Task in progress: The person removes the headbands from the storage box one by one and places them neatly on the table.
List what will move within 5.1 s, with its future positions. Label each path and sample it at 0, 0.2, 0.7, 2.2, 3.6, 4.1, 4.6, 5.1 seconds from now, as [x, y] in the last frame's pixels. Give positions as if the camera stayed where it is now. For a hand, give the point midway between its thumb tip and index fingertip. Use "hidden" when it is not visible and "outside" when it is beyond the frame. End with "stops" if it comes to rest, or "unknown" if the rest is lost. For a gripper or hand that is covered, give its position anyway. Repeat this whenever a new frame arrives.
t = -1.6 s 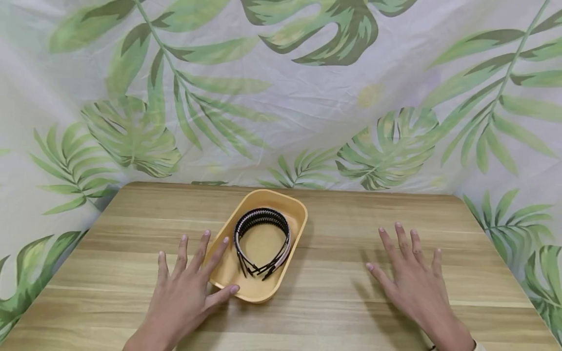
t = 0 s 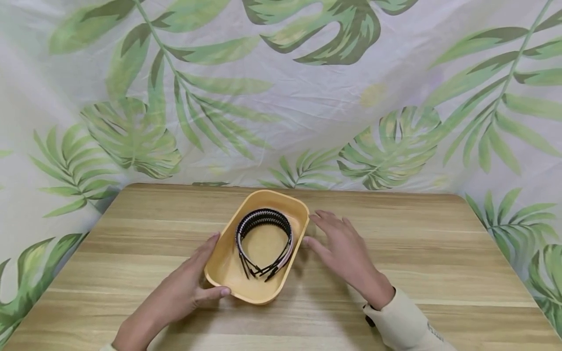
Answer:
black toothed headband: [263, 210] [263, 210] [263, 210] [264, 209] [267, 206] [277, 202] [296, 192] [317, 188]
right hand: [297, 227] [291, 226] [278, 218] [270, 216] [274, 210] [281, 204] [301, 196] [321, 192]

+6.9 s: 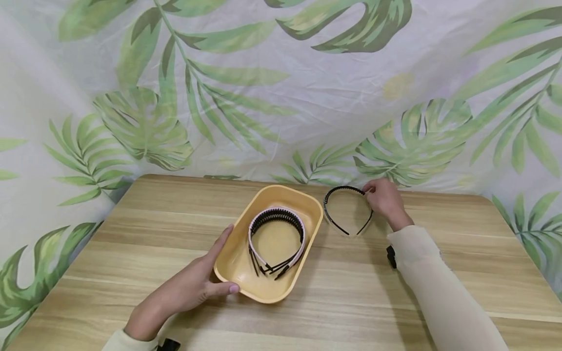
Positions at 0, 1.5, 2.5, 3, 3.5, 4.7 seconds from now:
right hand: [354, 192] [352, 195] [352, 195] [346, 200] [342, 205] [309, 215]

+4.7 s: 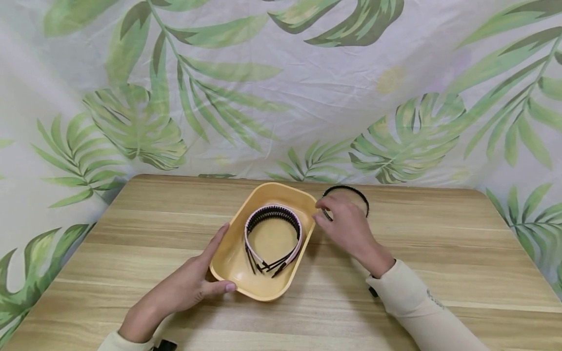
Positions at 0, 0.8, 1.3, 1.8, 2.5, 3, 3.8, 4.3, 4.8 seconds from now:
right hand: [305, 212] [286, 212] [281, 213] [278, 215] stops

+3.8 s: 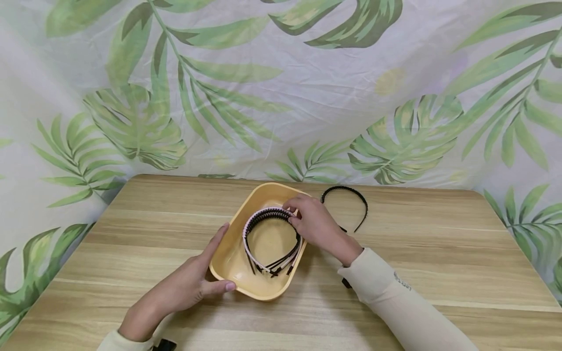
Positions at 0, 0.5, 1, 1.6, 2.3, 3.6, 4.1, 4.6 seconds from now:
light pink headband with black tips: [270, 208] [270, 208] [269, 206] [272, 199] [287, 186] [340, 176] [359, 177] [373, 180]
right hand: [276, 213] [277, 214] [276, 213] [280, 207] [294, 192] [345, 182] [364, 183] [374, 184]

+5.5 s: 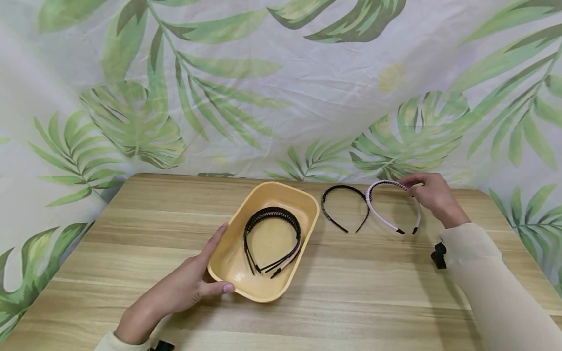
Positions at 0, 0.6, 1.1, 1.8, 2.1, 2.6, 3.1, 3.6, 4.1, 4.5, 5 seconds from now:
right hand: [392, 187] [398, 190] [399, 193] [399, 195] [398, 195] [398, 196] [399, 196] [398, 192] [383, 192] [367, 192] [346, 197]

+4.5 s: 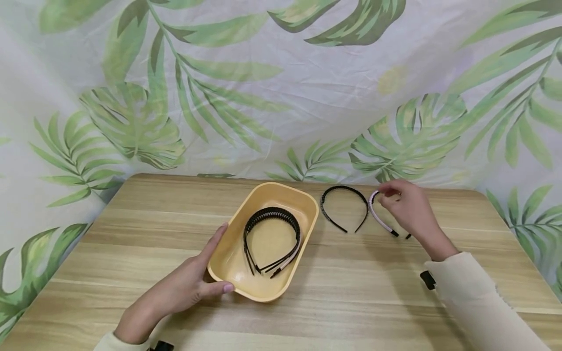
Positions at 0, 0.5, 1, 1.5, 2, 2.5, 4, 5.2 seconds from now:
right hand: [366, 193] [345, 198] [328, 202] [312, 207] [300, 211] [293, 213] [277, 212] [277, 216]

